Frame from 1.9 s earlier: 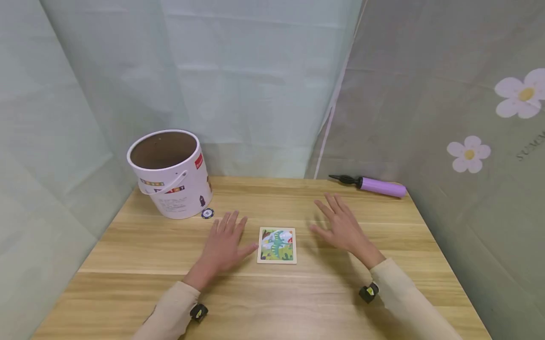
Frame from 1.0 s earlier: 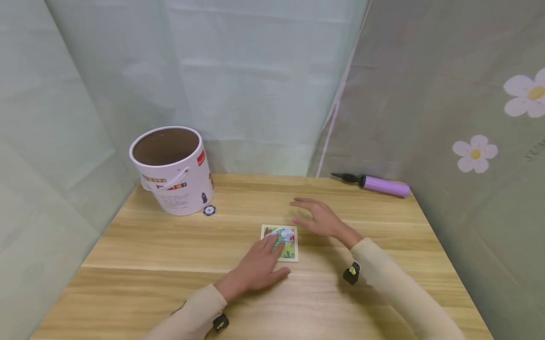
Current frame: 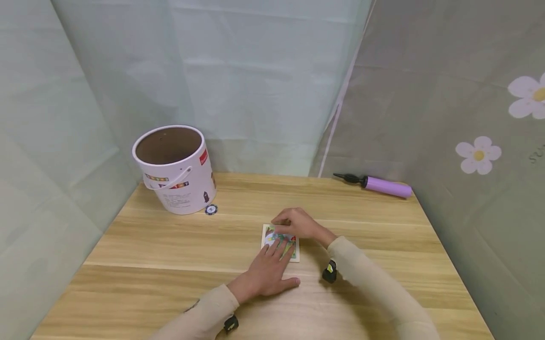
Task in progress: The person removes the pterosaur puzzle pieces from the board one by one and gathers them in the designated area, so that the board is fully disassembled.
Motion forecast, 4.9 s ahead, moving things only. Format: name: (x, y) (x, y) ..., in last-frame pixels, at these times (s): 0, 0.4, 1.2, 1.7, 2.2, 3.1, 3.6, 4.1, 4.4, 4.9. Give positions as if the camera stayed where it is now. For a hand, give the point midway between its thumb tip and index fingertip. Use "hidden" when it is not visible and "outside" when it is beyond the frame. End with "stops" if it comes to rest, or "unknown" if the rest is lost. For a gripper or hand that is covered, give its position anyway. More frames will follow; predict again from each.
puzzle corner piece with dark tree: (270, 231) (269, 231) (270, 231) (271, 230) (279, 223) (320, 227) stops
right hand: (263, 228) (258, 231) (259, 230) (259, 230) (270, 217) (309, 222) (308, 220) (281, 221) (271, 225) (267, 230)

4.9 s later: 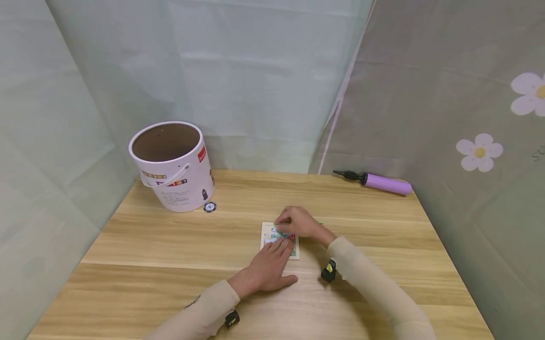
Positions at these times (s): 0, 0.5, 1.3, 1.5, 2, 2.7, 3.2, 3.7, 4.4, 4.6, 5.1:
puzzle edge piece with teal wing tip: (280, 230) (280, 230) (280, 230) (281, 229) (305, 221) (334, 225) stops
right hand: (266, 227) (266, 229) (266, 227) (266, 225) (294, 216) (324, 221) (324, 223) (316, 216) (282, 227) stops

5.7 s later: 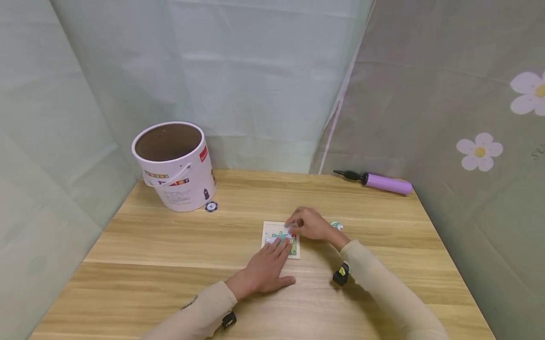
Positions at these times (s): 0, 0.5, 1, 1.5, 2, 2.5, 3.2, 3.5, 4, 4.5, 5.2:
puzzle corner piece with white cloud: (290, 230) (290, 230) (291, 228) (307, 223) (336, 223) (351, 227) stops
right hand: (278, 229) (277, 233) (280, 228) (295, 219) (324, 216) (339, 221) (339, 217) (324, 214) (293, 223) (272, 227) (258, 234)

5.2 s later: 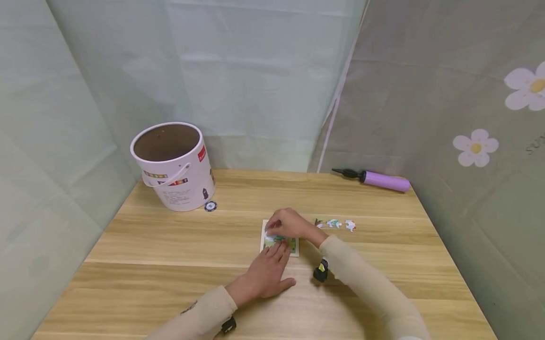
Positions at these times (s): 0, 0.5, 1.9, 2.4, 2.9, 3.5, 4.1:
pale blue puzzle edge piece: (269, 237) (269, 236) (269, 234) (270, 233) (295, 228) (319, 233) (321, 237)
right hand: (257, 233) (257, 235) (255, 234) (257, 230) (284, 223) (308, 229) (309, 233)

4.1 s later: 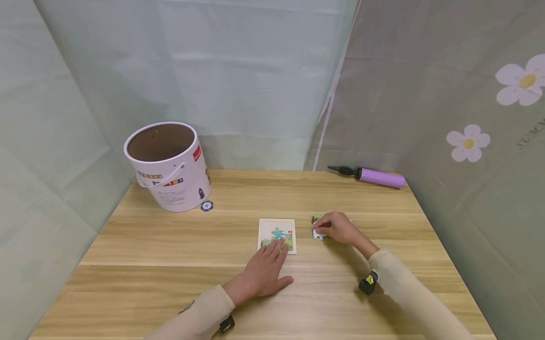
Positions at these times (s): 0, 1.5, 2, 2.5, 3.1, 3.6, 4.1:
right hand: (306, 231) (266, 229) (265, 233) (265, 233) (265, 233) (265, 232) (267, 224)

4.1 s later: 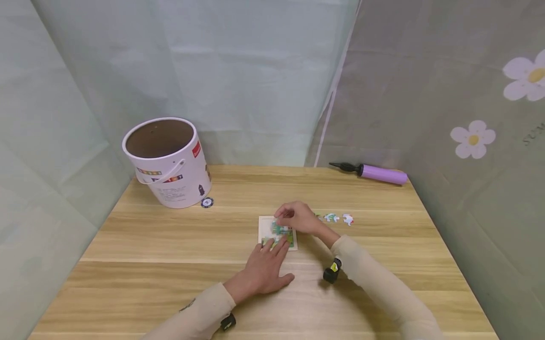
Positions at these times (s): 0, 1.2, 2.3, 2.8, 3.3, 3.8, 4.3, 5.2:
teal pterosaur body puzzle piece: (278, 228) (336, 233) stops
puzzle edge piece with red and green: (289, 233) (289, 233) (289, 233) (289, 233) (287, 231) (286, 232) (286, 230) (318, 225)
right hand: (267, 221) (326, 226) (308, 214) (282, 222) (274, 229) (273, 232) (273, 231) (308, 219)

